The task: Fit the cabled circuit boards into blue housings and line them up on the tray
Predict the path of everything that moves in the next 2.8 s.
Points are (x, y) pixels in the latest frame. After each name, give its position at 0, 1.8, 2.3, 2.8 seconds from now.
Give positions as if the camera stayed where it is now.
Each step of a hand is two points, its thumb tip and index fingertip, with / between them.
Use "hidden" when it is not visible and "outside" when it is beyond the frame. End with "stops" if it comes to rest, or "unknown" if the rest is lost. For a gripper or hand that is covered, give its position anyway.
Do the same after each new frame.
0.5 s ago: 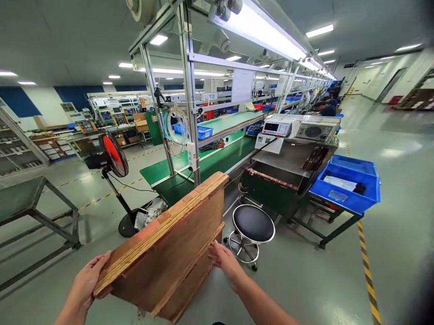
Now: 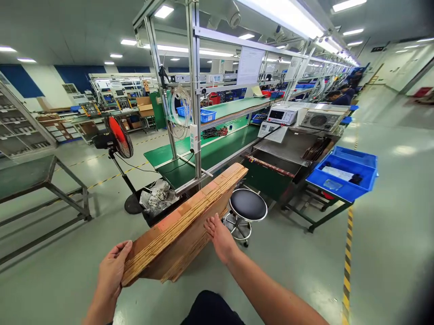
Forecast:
large wooden tray: (182, 230) (231, 322) outside outside
right hand: (216, 215)/(210, 216) (337, 279)/(326, 296) (302, 317)/outside outside

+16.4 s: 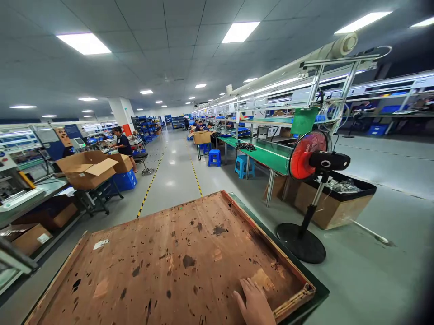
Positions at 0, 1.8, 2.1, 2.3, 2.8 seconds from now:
large wooden tray: (173, 266) hidden hidden hidden (191, 155)
green-topped metal cart: (313, 291) hidden hidden hidden (207, 156)

